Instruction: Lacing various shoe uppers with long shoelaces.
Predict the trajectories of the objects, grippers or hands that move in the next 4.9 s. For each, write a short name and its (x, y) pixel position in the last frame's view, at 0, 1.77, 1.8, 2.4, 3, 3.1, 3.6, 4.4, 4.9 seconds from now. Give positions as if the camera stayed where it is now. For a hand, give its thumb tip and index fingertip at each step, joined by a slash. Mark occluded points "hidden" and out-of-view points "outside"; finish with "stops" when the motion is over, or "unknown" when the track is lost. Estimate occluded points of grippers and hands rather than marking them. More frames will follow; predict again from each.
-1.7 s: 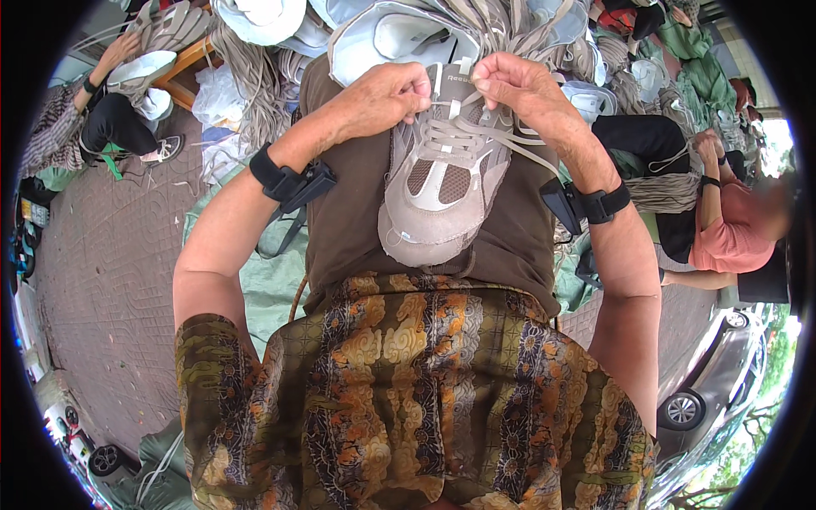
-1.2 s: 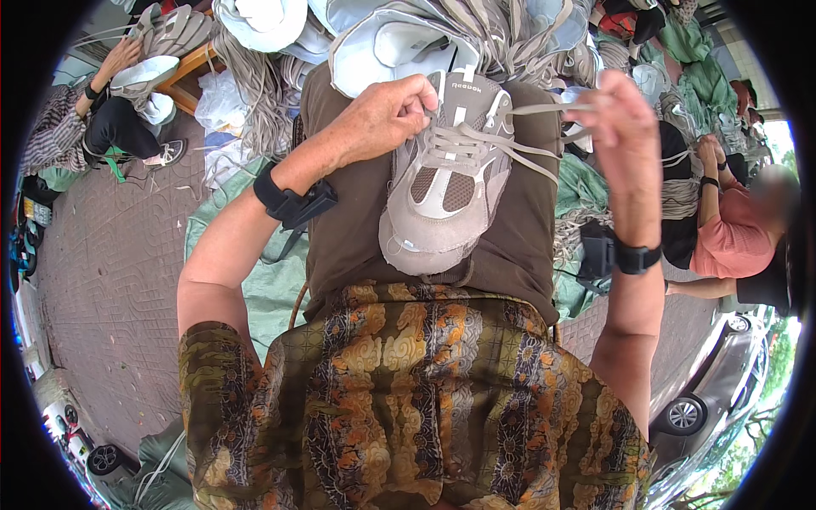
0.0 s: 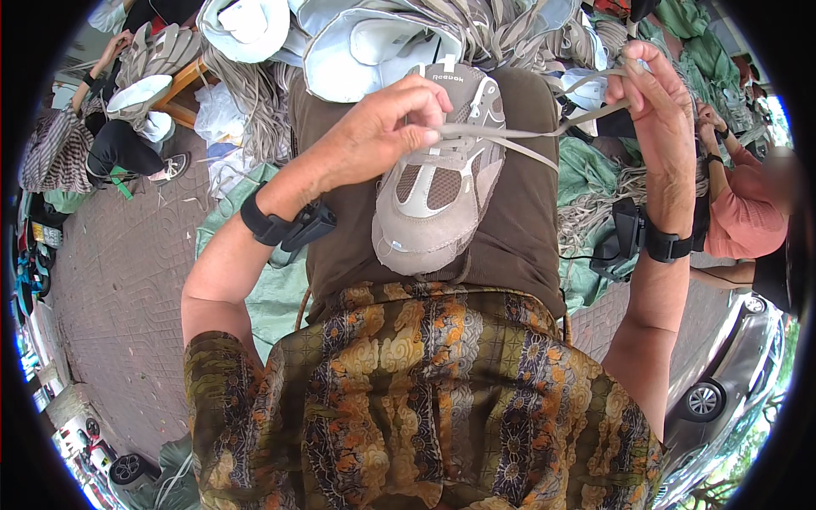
long taupe shoelace: (469, 131) (436, 123) (439, 123) (447, 119) (446, 121) (446, 121) (446, 114) (439, 119) (440, 121)
left hand: (436, 128)/(432, 123) (370, 147)/(379, 119) (386, 141)/(396, 115) (385, 101)/(382, 108) (307, 132)/(316, 117) (278, 131)/(286, 116) (211, 77)/(210, 69) (201, 196)/(200, 195) (206, 216)/(205, 216)
right hand: (636, 63)/(617, 46) (519, 158)/(523, 146) (523, 158)/(527, 148) (601, 124)/(598, 120) (652, 157)/(650, 151) (658, 164)/(656, 160) (667, 201)/(666, 199) (667, 252)/(665, 242) (527, 119)/(532, 122)

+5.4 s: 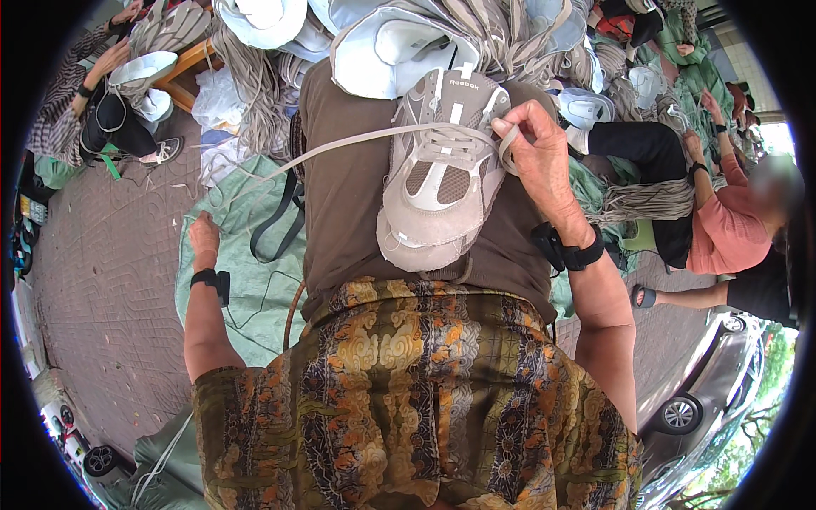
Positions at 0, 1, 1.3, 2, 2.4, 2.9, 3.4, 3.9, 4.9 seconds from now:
taupe Reebok shoe upper: (442, 170) (456, 168) (461, 164) (448, 175) (447, 174) (451, 173) (447, 173) (435, 172) (424, 176)
long taupe shoelace: (446, 129) (458, 128) (448, 126) (428, 128) (439, 130) (451, 132) (453, 132) (451, 132) (443, 149)
left hand: (209, 216)/(207, 218) (208, 221)/(208, 221) (302, 165)/(302, 150) (414, 164)/(432, 151) (420, 167)/(421, 164) (419, 114)/(414, 111) (418, 112)/(411, 117) (414, 110)/(414, 111) (403, 132)/(416, 123)
right hand: (496, 123)/(507, 127) (499, 131)/(507, 132) (502, 132)/(508, 134) (448, 171)/(450, 163) (455, 171)/(455, 166) (516, 147)/(512, 131) (524, 145)/(517, 131) (528, 145)/(524, 129) (492, 164)/(480, 137)

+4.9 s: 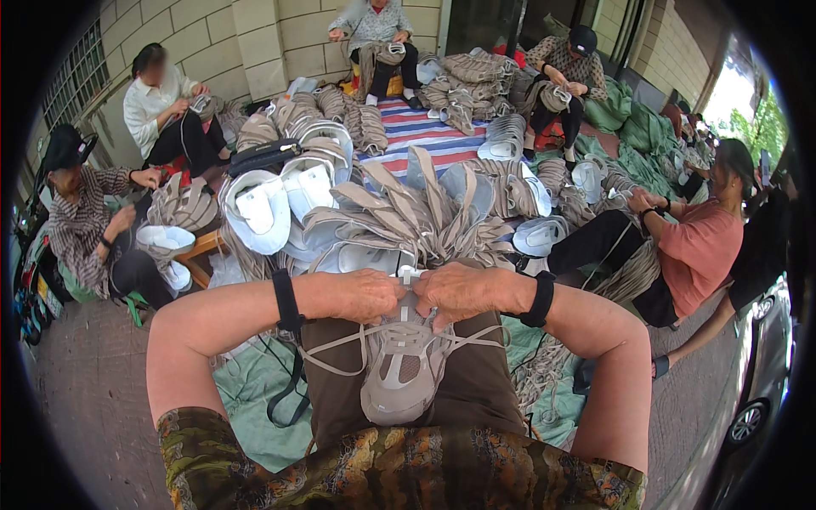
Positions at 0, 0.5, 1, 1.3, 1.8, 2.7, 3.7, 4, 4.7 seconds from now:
taupe Reebok shoe upper: (404, 349) (405, 352) (406, 350) (408, 346) (396, 373) (401, 348) stops
long taupe shoelace: (403, 330) (407, 334) (406, 328) (391, 331) (388, 367) (408, 316) (390, 318) (388, 315) (394, 326)
left hand: (373, 323)/(380, 314) (382, 318)/(374, 316) (396, 314)/(393, 312) (419, 380)/(421, 374) (475, 452)/(471, 447) (381, 308)/(379, 296) (275, 313)/(272, 318) (243, 294)/(238, 303) (377, 338)/(368, 321)
right hand: (440, 333)/(428, 315) (417, 317)/(421, 315) (410, 282)/(407, 288) (366, 294)/(376, 293) (253, 347)/(242, 335) (465, 325)/(466, 320) (428, 310)/(435, 313) (427, 314)/(432, 314) (414, 290)/(406, 278)

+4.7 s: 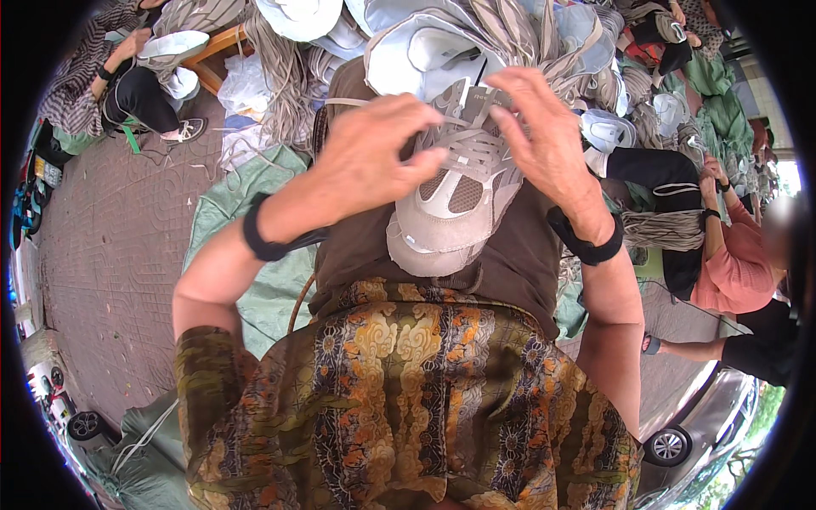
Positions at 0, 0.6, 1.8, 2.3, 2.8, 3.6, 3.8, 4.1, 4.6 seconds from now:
long taupe shoelace: (467, 143) (470, 137) (487, 130) (484, 130) (482, 132) (481, 147) (480, 149) (476, 142) (484, 143)
left hand: (438, 152)/(431, 127) (449, 117)/(464, 113) (441, 109)/(441, 105) (435, 114)/(430, 113) (461, 125)/(452, 126) (462, 109)/(465, 102) (458, 111)/(473, 94) (444, 122)/(464, 104) (448, 136)/(454, 116)
right hand: (505, 108)/(502, 88) (495, 120)/(492, 111) (593, 134)/(594, 132) (696, 183)/(699, 177) (672, 167)/(675, 165) (639, 177)/(640, 173) (634, 179)/(635, 177) (664, 204)/(667, 198) (727, 276)/(733, 262)

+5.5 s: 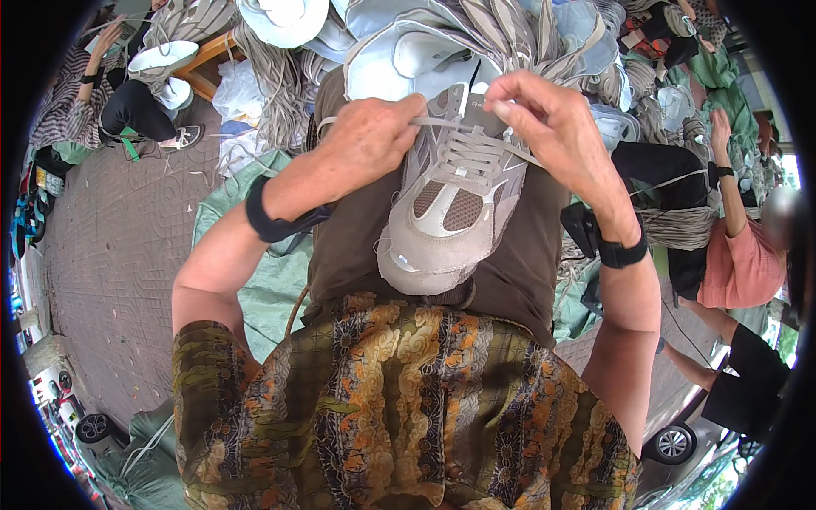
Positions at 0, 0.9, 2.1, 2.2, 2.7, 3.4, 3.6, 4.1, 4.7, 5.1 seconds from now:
taupe Reebok shoe upper: (456, 186) (438, 241) (456, 186) (454, 185) (460, 190) (463, 202) (458, 198) (449, 190) (437, 185) (452, 182)
long taupe shoelace: (472, 138) (467, 180) (474, 147) (474, 147) (473, 156) (475, 166) (470, 162) (460, 156) (435, 152) (418, 128)
right hand: (506, 114)/(498, 103) outside/(494, 17) (501, 126)/(492, 127) (507, 123)/(505, 118) (514, 137)/(513, 131) (511, 162)/(506, 161) (498, 152)/(495, 150) (490, 138)/(491, 136) (463, 137)/(463, 128) (460, 106)/(461, 116)

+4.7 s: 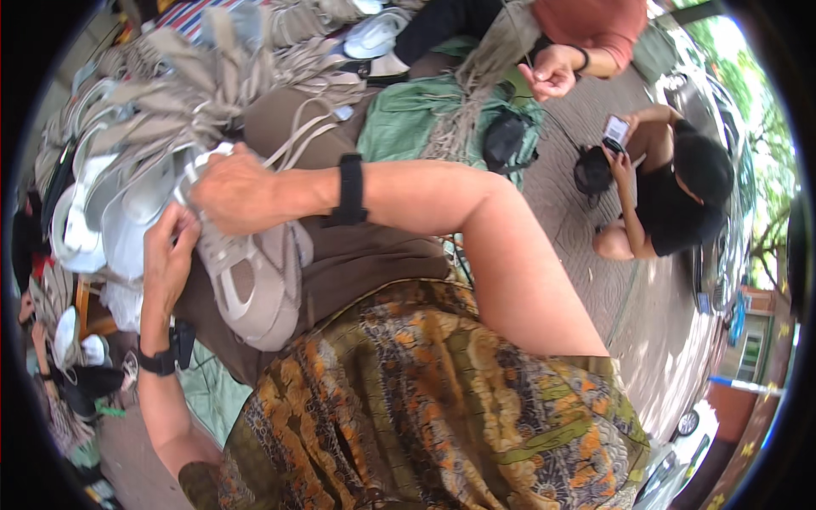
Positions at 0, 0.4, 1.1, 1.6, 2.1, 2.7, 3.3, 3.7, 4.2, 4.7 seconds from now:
taupe Reebok shoe upper: (246, 255) (245, 246) (231, 254) (239, 251) (243, 248) (244, 250) (228, 254) stops
long taupe shoelace: (219, 240) (207, 229) (243, 196) (228, 200) (199, 233) (199, 226) (215, 205) (180, 232) (148, 321) (186, 235)
left hand: (195, 221)/(189, 226) (139, 291)/(139, 301) (135, 408)/(138, 410) (150, 411)/(150, 411) (170, 294)/(160, 274) (158, 275)/(153, 258) (162, 292)/(158, 278) (132, 266)/(125, 239) (37, 296)/(68, 212) (133, 312)/(132, 297)
right hand: (226, 207)/(223, 199) (188, 205)/(207, 199) (191, 186)/(219, 188) (217, 197)/(213, 191) (208, 216)/(210, 208) (209, 219)/(205, 204) (310, 111)/(300, 111) outside unknown

